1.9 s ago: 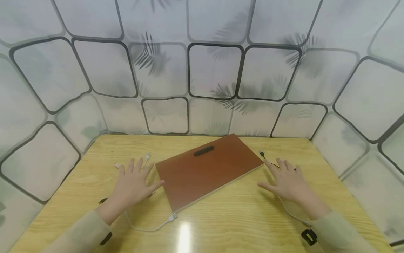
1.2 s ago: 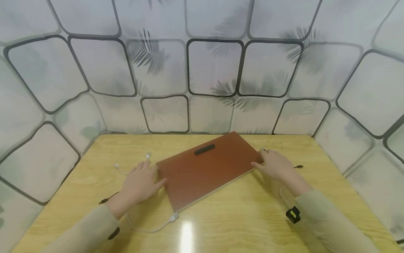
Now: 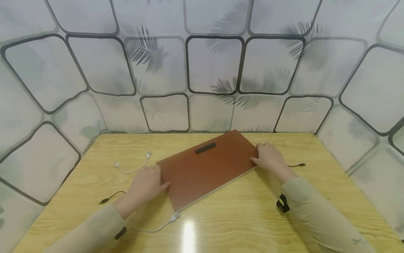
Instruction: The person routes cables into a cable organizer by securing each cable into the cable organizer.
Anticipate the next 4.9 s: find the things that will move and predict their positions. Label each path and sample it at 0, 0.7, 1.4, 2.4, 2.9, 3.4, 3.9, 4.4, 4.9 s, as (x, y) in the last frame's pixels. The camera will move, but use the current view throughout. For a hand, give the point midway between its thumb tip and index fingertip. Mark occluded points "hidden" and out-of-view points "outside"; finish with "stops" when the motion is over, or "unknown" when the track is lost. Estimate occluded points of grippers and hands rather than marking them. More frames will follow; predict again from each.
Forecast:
left hand: (163, 180) (166, 185) (166, 183) (165, 175) (162, 172) stops
right hand: (254, 155) (256, 161) (259, 164) (265, 169) (265, 172) (265, 176) (265, 179) stops

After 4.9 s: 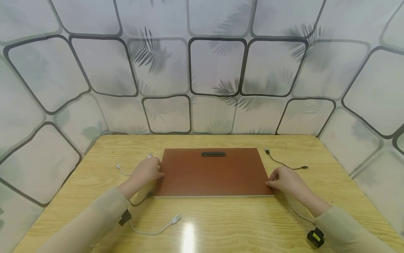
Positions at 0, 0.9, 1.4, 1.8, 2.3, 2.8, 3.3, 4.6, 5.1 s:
left hand: (162, 172) (158, 173) (153, 181) (152, 188) (149, 197) (145, 216) (142, 233) (139, 239) (139, 238)
right hand: (268, 183) (251, 181) (234, 186) (222, 188) (207, 198) (190, 208) (181, 224) (175, 224) (182, 225)

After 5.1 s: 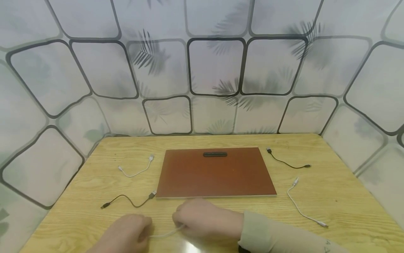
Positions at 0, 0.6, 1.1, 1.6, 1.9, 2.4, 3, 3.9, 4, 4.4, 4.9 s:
white USB cable: (157, 236) (159, 229) (161, 223) (164, 216) (168, 211) (176, 201) (185, 194) (194, 184) (194, 182) (195, 176) (196, 169)
left hand: (142, 239) (147, 235) (153, 228) (158, 224) (163, 221) (172, 214) (182, 207) (191, 193) (191, 191) (192, 184) (193, 176)
right hand: (184, 226) (176, 219) (176, 212) (179, 201) (181, 194) (188, 184) (195, 174) (205, 164) (205, 162) (206, 157) (208, 152)

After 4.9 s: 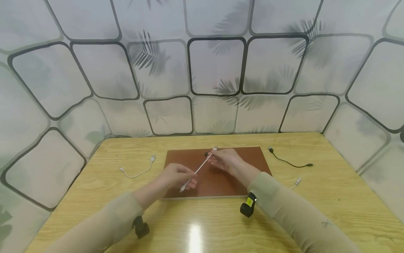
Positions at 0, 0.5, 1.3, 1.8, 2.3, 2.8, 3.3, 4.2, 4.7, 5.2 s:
white USB cable: (198, 169) (199, 164) (200, 163) (200, 163) (201, 161) (203, 163) (202, 162) (200, 165) (201, 167) (202, 169)
left hand: (195, 176) (196, 174) (199, 173) (199, 173) (201, 173) (201, 174) (199, 172) (190, 172) (182, 172) (174, 177)
right hand: (209, 152) (208, 150) (208, 152) (210, 153) (208, 152) (208, 153) (208, 153) (208, 154) (209, 159) (199, 163)

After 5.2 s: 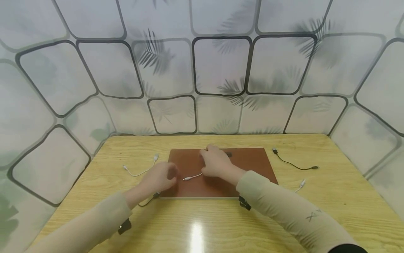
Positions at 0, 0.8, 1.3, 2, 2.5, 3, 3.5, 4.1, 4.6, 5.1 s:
black USB cable: (141, 206) (141, 206) (141, 206) (141, 206) (141, 206) (141, 206) (141, 203) (138, 205) (142, 202) (146, 194)
left hand: (177, 177) (168, 184) (164, 186) (156, 194) (149, 197) (144, 205) (138, 207) (137, 205) (138, 205) (138, 199)
right hand: (202, 163) (193, 173) (189, 179) (177, 185) (166, 190) (161, 194) (157, 198) (157, 200) (155, 198) (154, 193)

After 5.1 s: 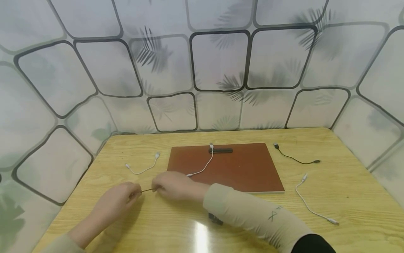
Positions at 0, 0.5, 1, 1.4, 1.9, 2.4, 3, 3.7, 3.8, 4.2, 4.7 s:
black USB cable: (143, 191) (143, 188) (146, 191) (153, 192) (161, 185) (167, 180) (172, 176) (179, 175) (180, 175) (184, 173) (188, 171)
left hand: (140, 197) (140, 194) (144, 195) (151, 194) (159, 187) (165, 184) (171, 180) (178, 178) (180, 178) (183, 178) (188, 176)
right hand: (156, 190) (157, 185) (160, 178) (161, 176) (167, 172) (174, 168) (181, 164) (189, 161) (191, 160) (194, 159) (200, 156)

